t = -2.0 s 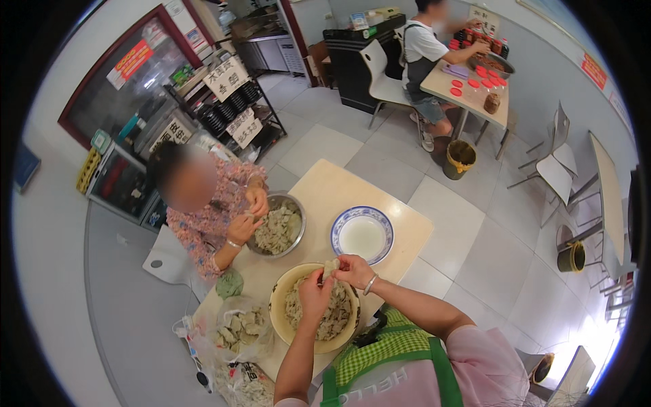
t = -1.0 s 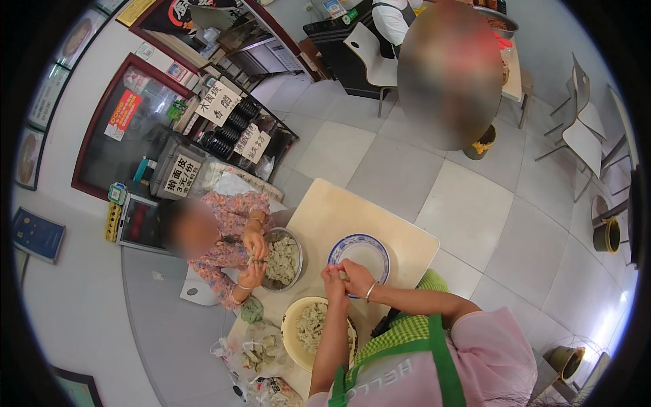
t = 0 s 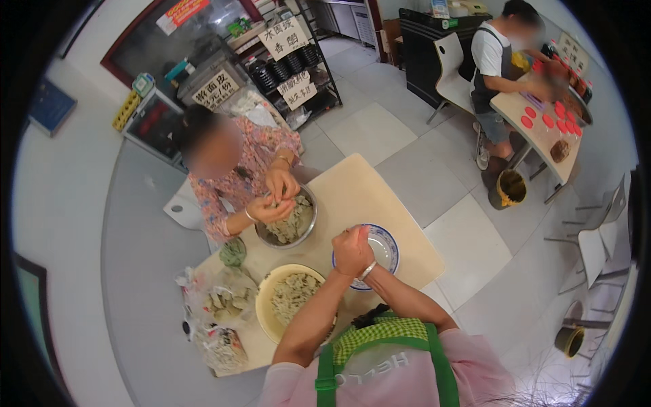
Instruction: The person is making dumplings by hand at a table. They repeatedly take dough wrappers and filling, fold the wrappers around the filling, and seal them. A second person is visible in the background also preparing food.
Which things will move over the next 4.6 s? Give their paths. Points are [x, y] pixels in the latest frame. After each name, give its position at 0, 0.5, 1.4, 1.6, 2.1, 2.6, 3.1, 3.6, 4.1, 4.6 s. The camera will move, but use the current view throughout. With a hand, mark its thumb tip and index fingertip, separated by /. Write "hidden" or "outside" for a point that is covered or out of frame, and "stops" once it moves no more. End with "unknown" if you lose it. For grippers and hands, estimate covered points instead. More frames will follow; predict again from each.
pale dough piece: [351, 244] [358, 230] [342, 284] [326, 285] [307, 289] hidden hidden hidden hidden hidden
pale dough piece: hidden hidden hidden hidden [217, 299] [285, 289] [332, 263] [333, 257] [343, 259] [339, 248]
left hand: [367, 227]/[363, 236] [366, 214]/[364, 226] [328, 287]/[320, 276] [237, 293]/[228, 289] [218, 298]/[214, 297] [282, 294]/[283, 286] [339, 269]/[335, 260] [333, 261]/[331, 248] [336, 263]/[341, 249] [338, 254]/[335, 245]
right hand: [346, 235]/[339, 240] [361, 218]/[351, 224] [348, 260]/[341, 271] [324, 269]/[318, 273] [310, 286]/[310, 275] [298, 299]/[293, 281] [345, 268]/[346, 263] [347, 260]/[348, 256] [348, 258]/[345, 248] [345, 249]/[345, 242]

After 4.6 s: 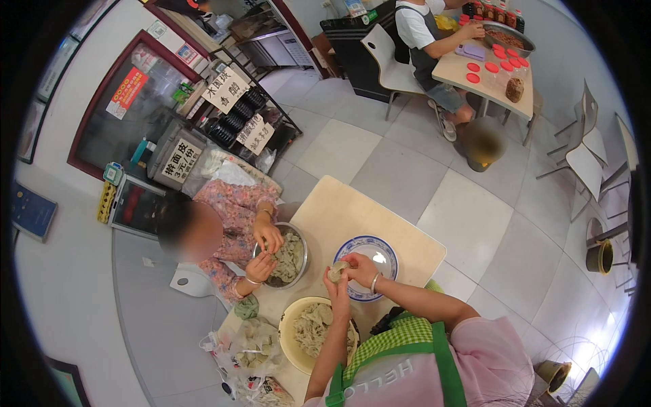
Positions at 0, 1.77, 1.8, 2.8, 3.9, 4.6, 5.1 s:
left hand: [338, 277]/[334, 269] [355, 250]/[350, 257] [354, 249]/[350, 257] [353, 269]/[349, 263] [352, 250]/[351, 258] [368, 241]/[366, 248] [370, 245]/[367, 249]
right hand: [344, 270]/[342, 263] [339, 261]/[335, 267] [339, 261]/[336, 268] [338, 249]/[329, 264] [344, 260]/[337, 264] [360, 260]/[354, 262] [361, 253]/[356, 256]

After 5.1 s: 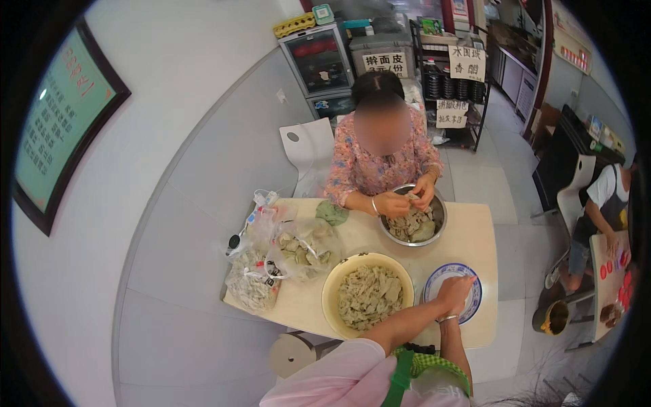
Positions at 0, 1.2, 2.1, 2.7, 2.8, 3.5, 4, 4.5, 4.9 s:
pale dough piece: hidden [287, 235] [428, 281] [435, 280] stops
left hand: [474, 286]/[469, 285] [292, 238]/[286, 232] [423, 284]/[427, 279] [436, 276]/[437, 274] [436, 278]/[436, 273] [430, 287]/[434, 276] [431, 277]/[434, 272] [429, 274]/[434, 272] [438, 271]/[443, 270]
right hand: [456, 281]/[451, 279] [387, 286]/[390, 281] [423, 291]/[433, 285] [435, 287]/[446, 283] [434, 287]/[442, 284] [429, 287]/[439, 280] [433, 283]/[438, 279] [439, 283]/[438, 277] [438, 282]/[444, 279]

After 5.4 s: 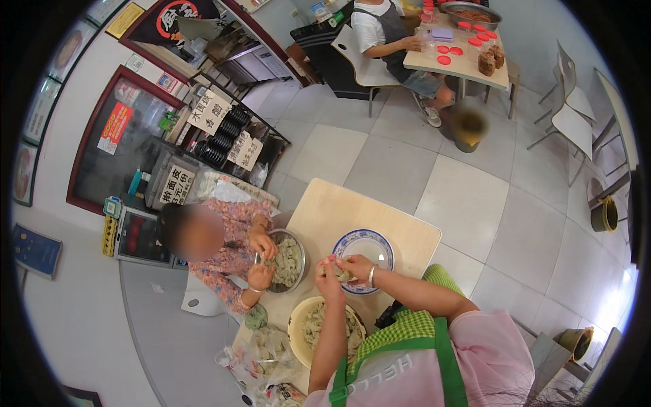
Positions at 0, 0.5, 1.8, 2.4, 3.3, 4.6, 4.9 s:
pale dough piece: [340, 272] [332, 273] [335, 266] [337, 265] [346, 264] [318, 311] [329, 314]
left hand: [327, 260]/[332, 258] [341, 263]/[339, 264] [342, 252]/[343, 254] [339, 244]/[339, 256] [347, 244]/[348, 256] [324, 332]/[315, 328] [322, 324]/[314, 317]
right hand: [337, 259]/[338, 267] [327, 258]/[325, 268] [320, 257]/[317, 264] [330, 257]/[327, 266] [341, 257]/[337, 265] [326, 307]/[317, 298] [355, 330]/[350, 324]

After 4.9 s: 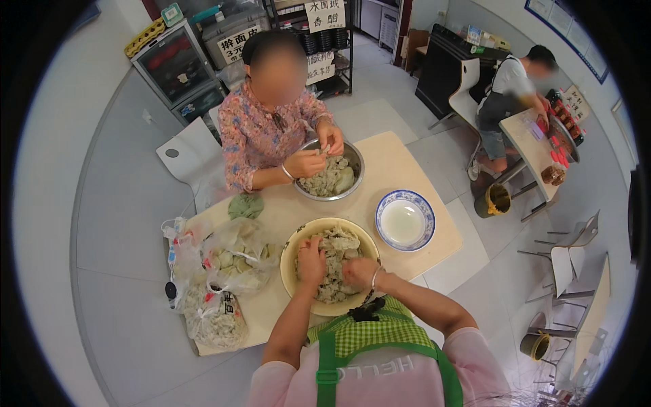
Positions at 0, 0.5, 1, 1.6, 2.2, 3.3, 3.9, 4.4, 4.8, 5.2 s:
pale dough lump: hidden hidden [325, 265] [332, 273] [327, 269] [329, 275] [327, 271] [335, 274] [334, 271] [323, 273]
left hand: [323, 253]/[321, 241] [323, 262]/[320, 252] [326, 267]/[321, 256] [325, 266]/[324, 282] [323, 271]/[324, 270] [325, 275]/[325, 270] [328, 269]/[328, 270] [328, 270]/[328, 276] [332, 273]/[328, 261] [321, 265]/[316, 271]
right hand: [351, 278]/[349, 270] [344, 276]/[345, 265] [328, 268]/[334, 265] [332, 258]/[337, 263] [324, 276]/[321, 263] [333, 267]/[332, 264] [328, 278]/[327, 265] [336, 267]/[339, 257] [331, 254]/[328, 266] [322, 262]/[324, 260]

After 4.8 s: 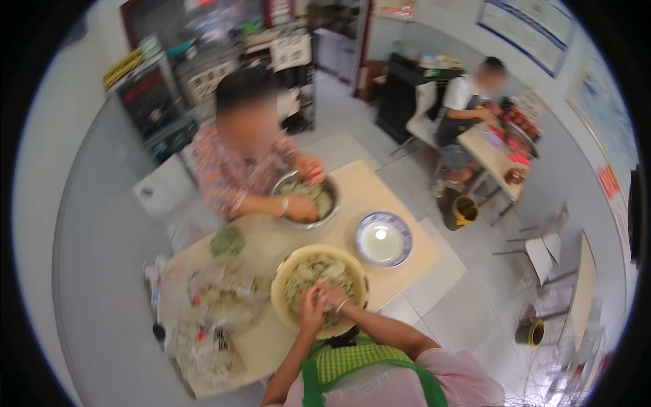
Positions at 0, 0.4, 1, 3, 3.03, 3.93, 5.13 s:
pale dough lump: [321, 296] [310, 300] [304, 292] [320, 292] [320, 292] [315, 296] [316, 297]
left hand: [321, 297]/[315, 287] [308, 293]/[304, 300] [309, 287]/[306, 292] [314, 288]/[318, 301] [313, 289]/[318, 302] [315, 295]/[311, 293] [314, 293]/[314, 297]

